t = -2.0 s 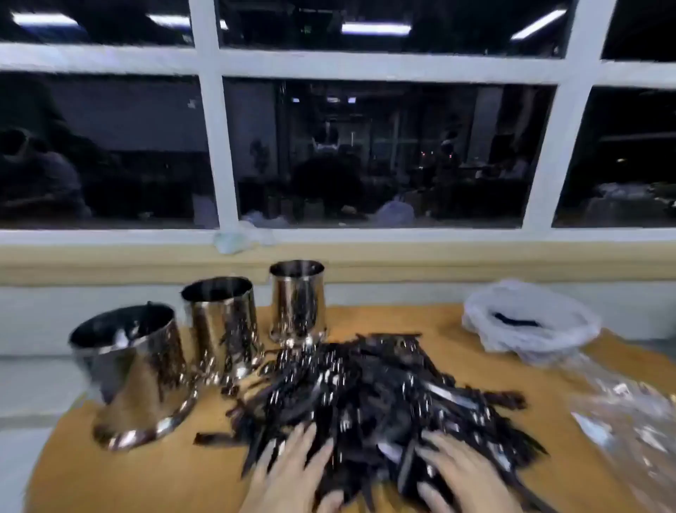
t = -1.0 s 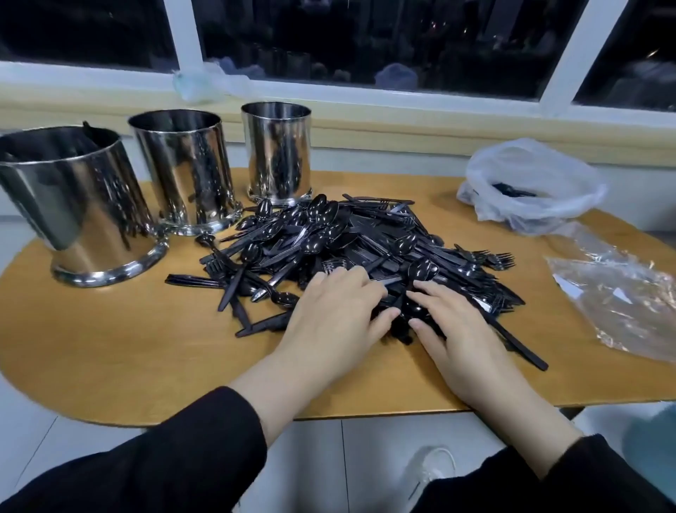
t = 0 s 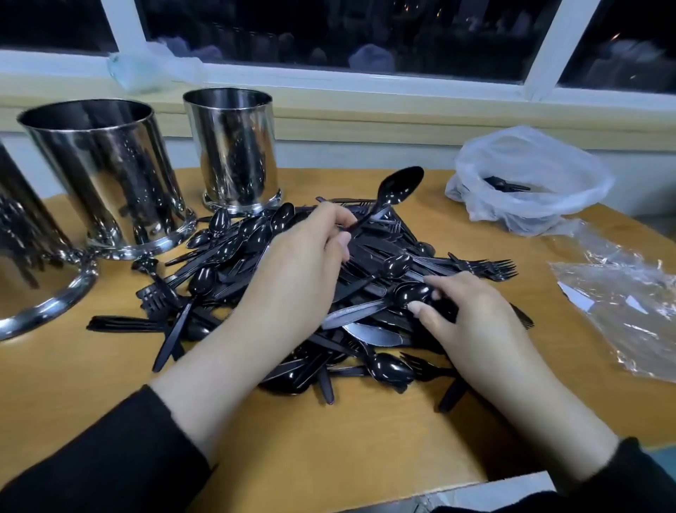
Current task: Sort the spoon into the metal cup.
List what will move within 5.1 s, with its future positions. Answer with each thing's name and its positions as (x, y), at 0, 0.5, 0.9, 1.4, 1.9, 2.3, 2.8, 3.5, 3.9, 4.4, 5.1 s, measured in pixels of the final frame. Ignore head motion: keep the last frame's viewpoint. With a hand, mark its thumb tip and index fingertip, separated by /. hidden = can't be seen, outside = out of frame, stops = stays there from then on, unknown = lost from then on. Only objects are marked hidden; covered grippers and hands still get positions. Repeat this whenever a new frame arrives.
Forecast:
bunch of black plastic spoons: (376, 207) (346, 218) (319, 208) (338, 223) (301, 223) (301, 224) (296, 223) (292, 233) (267, 246) (251, 252) (216, 228)
black plastic spoon: (391, 301) (383, 285) (343, 234) (351, 229) hidden hidden hidden hidden hidden hidden hidden
black plastic spoon: hidden hidden hidden hidden hidden (419, 256) (427, 241) (313, 257) (299, 245) (271, 273) hidden
left hand: (342, 233)/(355, 228) (332, 244)/(353, 248) (319, 236)/(347, 239) (334, 238)/(349, 260) (298, 236)/(321, 254) (298, 242)/(319, 253) (296, 239)/(317, 247) (297, 253)/(320, 255) (265, 258)/(291, 265) (238, 261)/(259, 287) (219, 244)/(245, 236)
right hand: (413, 303)/(421, 272) (409, 279)/(411, 278) (374, 201)/(371, 202) (368, 210)/(364, 201) (398, 253)/(403, 250) (394, 269)/(403, 236) (415, 241)/(414, 217) (335, 219)/(320, 202) (311, 218)/(280, 207) (293, 220)/(269, 211) (325, 189)/(315, 189)

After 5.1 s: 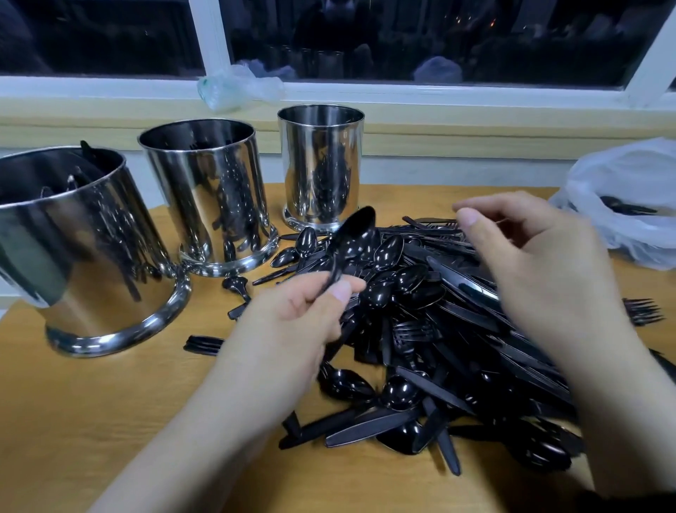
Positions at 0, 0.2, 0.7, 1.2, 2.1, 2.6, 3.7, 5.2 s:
bunch of black plastic spoons: (338, 259) (334, 261) (341, 265) (332, 267) (363, 283) (363, 286) (357, 284) (311, 266)
black plastic spoon: (401, 283) (401, 283) (401, 283) (420, 255) (375, 296) (374, 299) hidden hidden
left hand: (340, 278)/(370, 270) (328, 269)/(361, 296) (338, 279)/(369, 312) (329, 279)/(361, 289) (358, 288)/(398, 328) (359, 292)/(387, 340) (350, 288)/(381, 340) (318, 274)/(344, 291)
right hand: (456, 217)/(447, 217) (441, 255)/(438, 252) (409, 282)/(403, 257) (451, 234)/(450, 238) (405, 260)/(394, 247) (402, 268)/(407, 280) (438, 289)/(437, 294) (420, 249)/(419, 250)

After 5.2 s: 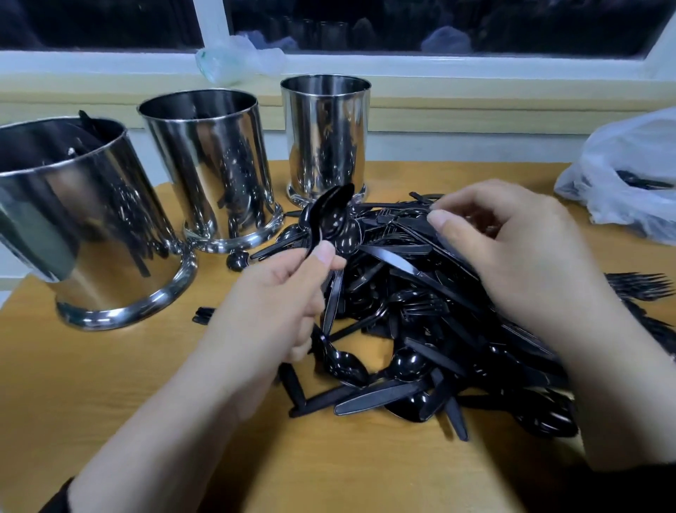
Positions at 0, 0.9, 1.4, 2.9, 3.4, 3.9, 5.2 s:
bunch of black plastic spoons: (319, 235) (301, 235) (337, 262) (351, 255) (350, 162) outside hidden
black plastic spoon: hidden (391, 281) (365, 282) hidden hidden hidden hidden
left hand: (326, 242)/(352, 262) (301, 245)/(331, 260) (341, 272)/(365, 299) (355, 264)/(375, 280) (316, 186)/(330, 163) (255, 106)/(272, 90) (287, 178)/(305, 171)
right hand: (430, 218)/(429, 220) (416, 251)/(395, 247) (390, 239)/(379, 210) (385, 225)/(372, 203) (383, 121)/(371, 106) outside (344, 147)/(341, 159)

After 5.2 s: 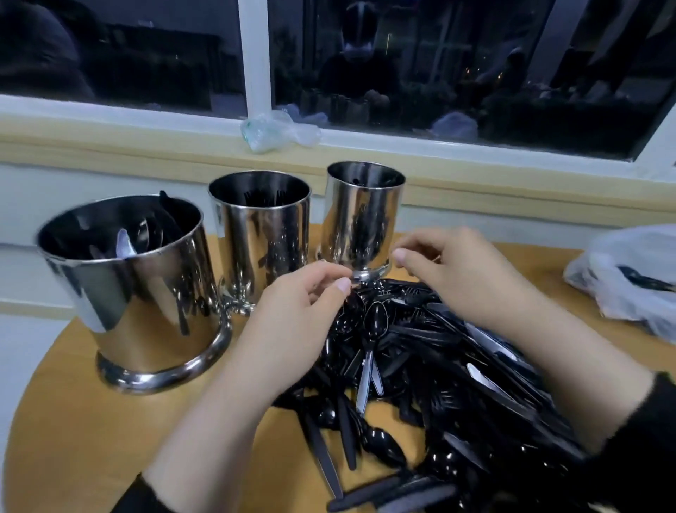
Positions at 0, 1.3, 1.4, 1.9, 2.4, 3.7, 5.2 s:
bunch of black plastic spoons: (372, 344) (355, 302) (343, 295) (315, 321) (311, 329) (242, 305) (250, 335)
black plastic spoon: (370, 434) (370, 434) (370, 434) (370, 434) (362, 440) (257, 292) hidden
left hand: (343, 275)/(359, 269) (366, 320)/(356, 346) (347, 303)/(346, 328) (308, 329)/(316, 350) (305, 334)/(311, 352) (259, 311)/(278, 329) (264, 346)/(283, 365)
right hand: (393, 249)/(389, 258) (419, 339)/(400, 329) (418, 339)/(402, 328) (349, 463)/(348, 412) (374, 415)/(350, 393) (335, 342)/(327, 325) (294, 375)/(278, 371)

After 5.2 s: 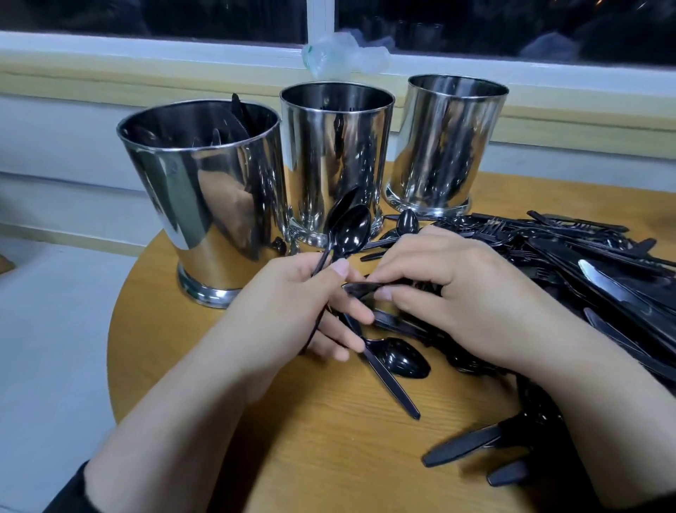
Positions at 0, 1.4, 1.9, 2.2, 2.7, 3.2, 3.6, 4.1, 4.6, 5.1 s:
bunch of black plastic spoons: (333, 243) (374, 263) (373, 262) (372, 262) (370, 261) (345, 258) (350, 248) (347, 244) (342, 239) (354, 248)
black plastic spoon: (364, 289) (393, 271) (385, 275) (388, 270) hidden hidden hidden hidden hidden hidden
left hand: (345, 260)/(364, 283) (396, 282)/(411, 319) unknown
right hand: (380, 291)/(360, 287) (401, 239)/(394, 206) (403, 229)/(392, 200) (409, 226)/(397, 191) (417, 222)/(394, 214) (425, 251)/(418, 225) (433, 253)/(423, 232) (440, 244)/(436, 247) (417, 226)/(401, 200) (430, 226)/(424, 216)

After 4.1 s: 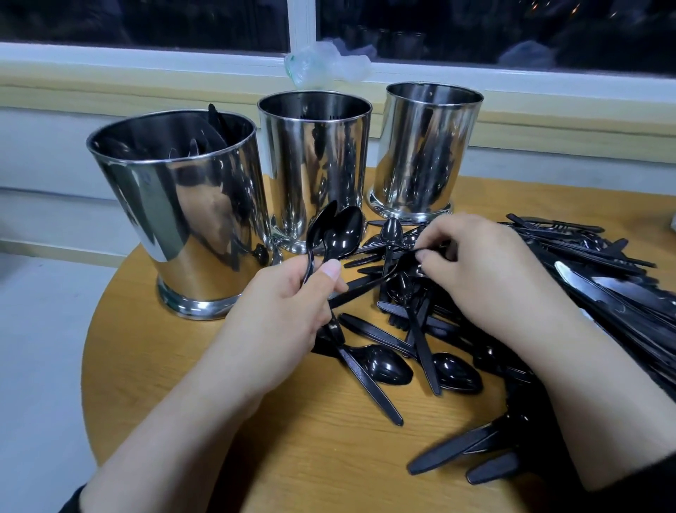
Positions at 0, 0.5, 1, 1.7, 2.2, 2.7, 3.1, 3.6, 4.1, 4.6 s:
bunch of black plastic spoons: (325, 252) (320, 248) (333, 256) (334, 258) (328, 257) (334, 260) (299, 243) (306, 251) (304, 250) (303, 246)
black plastic spoon: (413, 323) (413, 323) (413, 323) (413, 323) (418, 324) (369, 289) hidden hidden hidden hidden
black plastic spoon: hidden hidden hidden hidden hidden hidden hidden hidden (362, 354) (379, 284)
left hand: (331, 259)/(343, 294) (331, 260)/(351, 290) (349, 264)/(349, 301) (350, 265)/(349, 305) (341, 262)/(348, 297) (348, 269)/(367, 294) (319, 249)/(333, 275) (319, 258)/(331, 288) (318, 258)/(331, 286) (317, 256)/(328, 283)
right hand: (419, 249)/(415, 252) (393, 233)/(376, 207) (408, 232)/(403, 222) (391, 280)/(378, 253) (388, 271)/(369, 250) (397, 225)/(400, 224) (375, 293)/(381, 289) (361, 387)/(349, 345) (362, 359)/(365, 341) (399, 276)/(381, 281)

